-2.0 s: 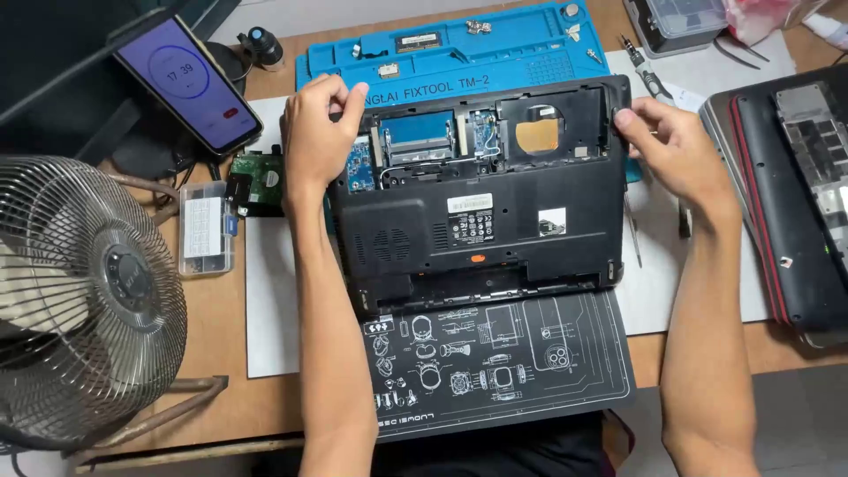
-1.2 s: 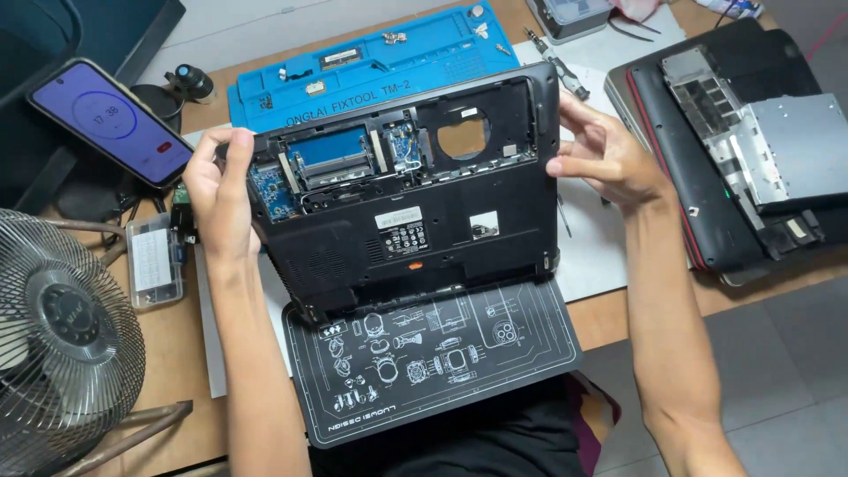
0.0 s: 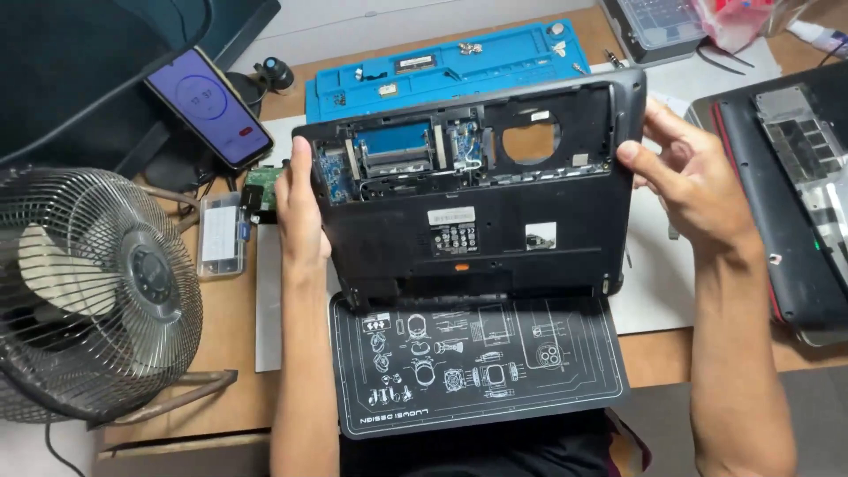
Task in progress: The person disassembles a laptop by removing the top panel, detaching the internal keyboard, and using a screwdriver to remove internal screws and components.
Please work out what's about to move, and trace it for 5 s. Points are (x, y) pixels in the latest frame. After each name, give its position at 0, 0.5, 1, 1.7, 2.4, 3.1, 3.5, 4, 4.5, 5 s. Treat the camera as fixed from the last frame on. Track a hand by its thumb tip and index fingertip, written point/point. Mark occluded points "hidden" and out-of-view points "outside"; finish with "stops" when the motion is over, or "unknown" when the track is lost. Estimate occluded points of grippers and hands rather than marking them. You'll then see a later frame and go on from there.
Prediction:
Acer laptop with mint-green palm rest: (470, 199) (470, 128) (477, 133) (473, 168) (468, 207) (468, 210) (461, 211) (451, 205) stops
black laptop keyboard with silver back: hidden hidden hidden hidden (484, 268) (484, 274) (476, 276) (463, 274) stops
left hand: (298, 146)/(299, 141) (271, 126)/(255, 100) (398, 114)/(397, 72) (475, 202)/(469, 180) (495, 389)/(494, 389) (489, 399)/(490, 394) (481, 399)/(480, 392) (463, 284)/(457, 275) (424, 213)/(434, 207) (427, 215)/(437, 210)
right hand: (619, 146)/(605, 98) (622, 94)/(637, 35) (658, 35)/(649, 19) (640, 12)/(641, 13) outside/(588, 28) outside/(572, 26) outside (667, 95)/(659, 89) (674, 144)/(671, 135) (633, 158)/(620, 149)

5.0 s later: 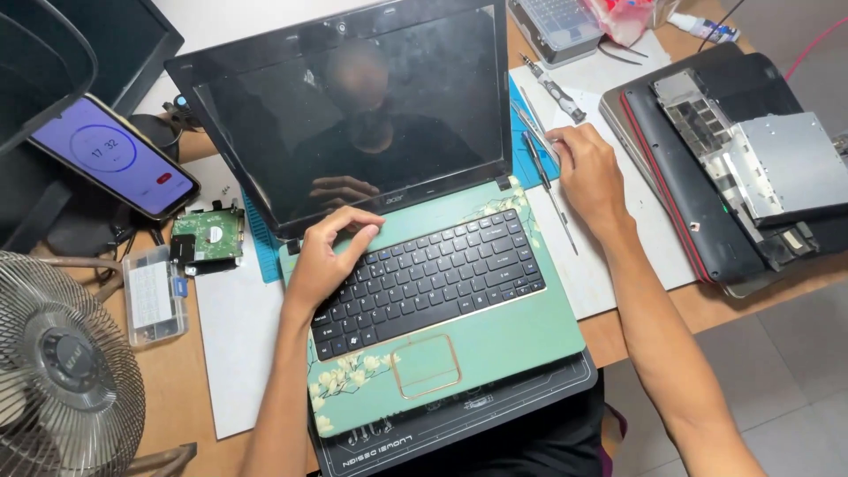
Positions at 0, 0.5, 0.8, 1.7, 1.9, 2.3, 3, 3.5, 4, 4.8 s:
thin silver metal spudger: (538, 122) (513, 128) (508, 128) (509, 144) (505, 138) (516, 104) (346, 182) (354, 206) (337, 237) (231, 177)
left hand: (377, 228)/(387, 222) (373, 225)/(382, 219) (368, 229)/(377, 228) (365, 232)/(373, 229) (363, 230)/(372, 227) (362, 231)/(370, 231) (418, 277)/(422, 246) (421, 283)/(422, 254) (422, 283)/(421, 257) (397, 269)/(395, 243)
right hand: (559, 146)/(547, 139) (553, 145)/(546, 138) (565, 145)/(559, 132) (573, 159)/(566, 137) (573, 159)/(569, 139) (589, 138)/(584, 117) (462, 212)/(465, 211) (444, 238)/(438, 241) (438, 255)/(430, 257) (400, 200)/(401, 200)

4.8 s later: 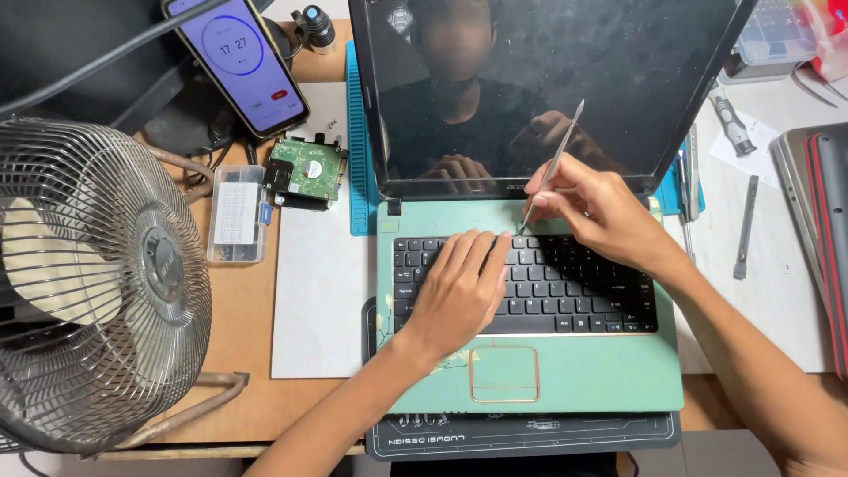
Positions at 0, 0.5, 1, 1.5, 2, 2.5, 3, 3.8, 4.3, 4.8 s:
thin silver metal spudger: (551, 166) (551, 161) (562, 247) (719, 239) (690, 278) (720, 250) (684, 302) (681, 164) (668, 170) (696, 172)
left hand: (500, 267)/(507, 239) (497, 266)/(507, 235) (502, 255)/(497, 247) (519, 254)/(507, 248) (602, 274)/(609, 246) (599, 277)/(610, 247) (599, 278)/(608, 248) (599, 275)/(597, 236) (590, 263)/(582, 227) (559, 249)/(538, 235)
right hand: (533, 196)/(532, 195) (531, 190)/(528, 190) (540, 243)/(532, 238) (662, 235)/(668, 238) (656, 255)/(648, 262) (674, 240)/(670, 244) (667, 263)/(647, 269) (660, 194)/(656, 196) (647, 200)/(644, 197) (661, 202)/(654, 194)

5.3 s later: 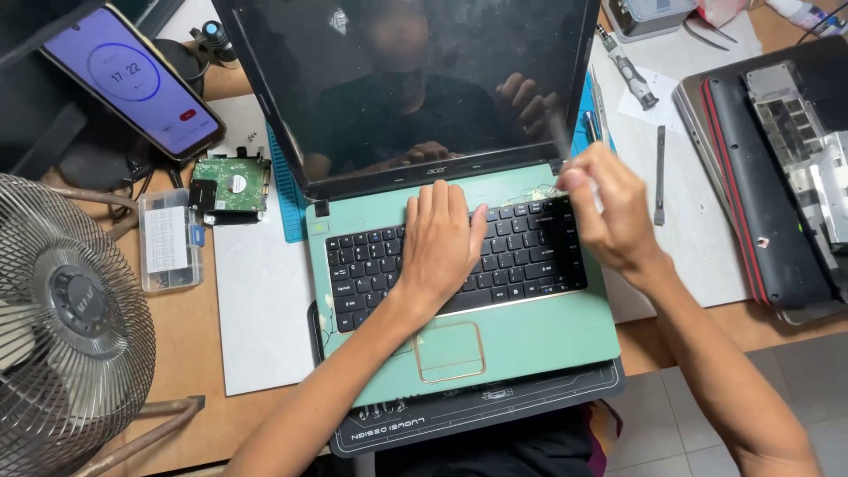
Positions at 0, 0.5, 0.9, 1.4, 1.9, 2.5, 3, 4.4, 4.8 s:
black laptop keyboard with silver back: (456, 262) (456, 262) (454, 264) (449, 265) (454, 262) (458, 259) (413, 272) stops
thin silver metal spudger: (563, 146) (507, 189) (483, 195) (480, 192) (484, 189) (633, 145) hidden hidden (601, 184)
left hand: (482, 208)/(465, 218) (441, 235)/(420, 229) (423, 224)/(403, 230) (423, 211)/(400, 220) (431, 204)/(400, 217) (475, 199)/(449, 204) (703, 184)/(704, 166) (638, 189)/(667, 155) (528, 193)/(542, 165)
right hand: (569, 171)/(559, 185) (516, 201)/(520, 211) (494, 203)/(501, 208) (494, 204)/(503, 208) (501, 200)/(509, 205) (638, 174)/(632, 167) (645, 213)/(661, 206) (662, 173)/(687, 135) (635, 170)/(629, 157)

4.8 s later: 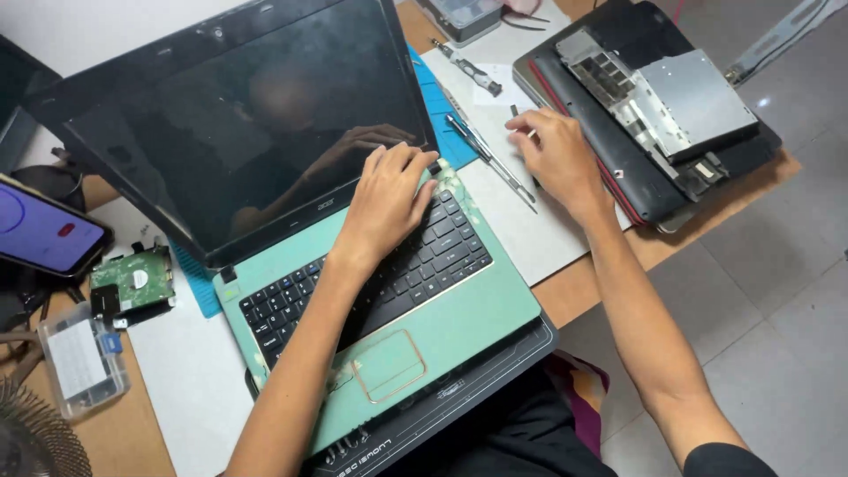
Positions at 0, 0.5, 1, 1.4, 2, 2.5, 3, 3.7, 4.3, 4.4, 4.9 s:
thin silver metal spudger: (493, 156) (480, 145) (499, 128) (502, 116) (524, 89) (562, 75) (542, 127) (539, 154) (522, 171) stops
slim screwdriver with dark blue handle: (489, 160) (486, 159) (495, 140) (489, 115) (503, 109) (514, 106) (483, 127) (469, 112) (453, 125) stops
left hand: (433, 183)/(436, 156) (456, 181)/(462, 162) (489, 156)/(479, 148) (510, 150)/(501, 164) (515, 141)/(513, 159) (533, 142)/(528, 152) (498, 149)/(500, 156) (484, 139)/(485, 146) (408, 185)/(400, 187) (353, 214)/(350, 205) (290, 280)/(267, 280)
right hand: (514, 136)/(506, 127) (496, 172)/(496, 158) (501, 152)/(499, 143) (496, 127)/(498, 120) (523, 115)/(527, 109) (565, 72)/(570, 67) (547, 150)/(550, 141) (544, 169)/(544, 157) (422, 207)/(414, 191) (392, 221)/(380, 206) (361, 240)/(372, 218)

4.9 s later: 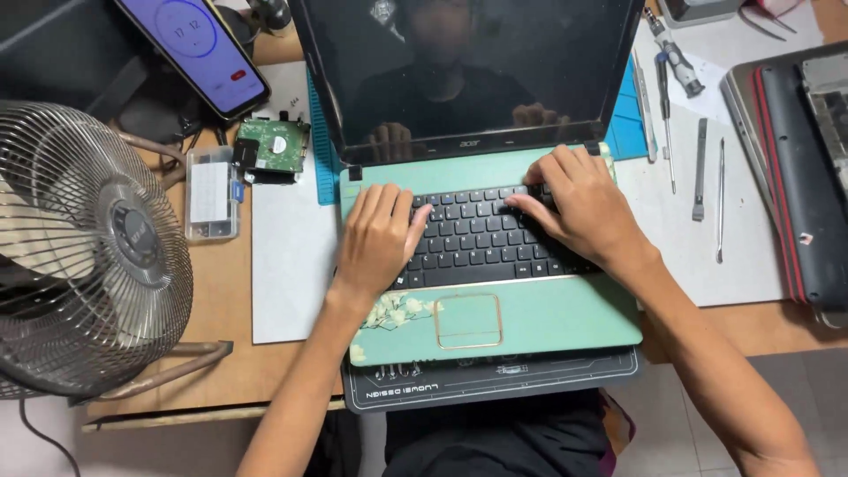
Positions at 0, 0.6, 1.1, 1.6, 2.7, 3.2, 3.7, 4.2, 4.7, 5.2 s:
black laptop keyboard with silver back: (481, 235) (480, 215) (495, 303) (489, 304) (507, 305) (501, 303) (500, 308) stops
flat black pry tool: (700, 168) (700, 168) (700, 168) (700, 168) (712, 142) (574, 219) (511, 290) (507, 291) (501, 302) (503, 301)
left hand: (430, 208)/(408, 199) (432, 190)/(403, 181) (434, 357)/(413, 346) (467, 250)/(465, 243) (480, 272)/(492, 255) (480, 274)/(487, 264) stops
right hand: (513, 198)/(534, 181) (508, 185)/(535, 158) (549, 334)/(562, 326) (536, 358)/(537, 333) (731, 163)/(728, 139) (553, 226)/(564, 208) (507, 298)/(509, 297) (500, 298)/(503, 296) (499, 314)/(500, 308) (501, 319)/(502, 312)

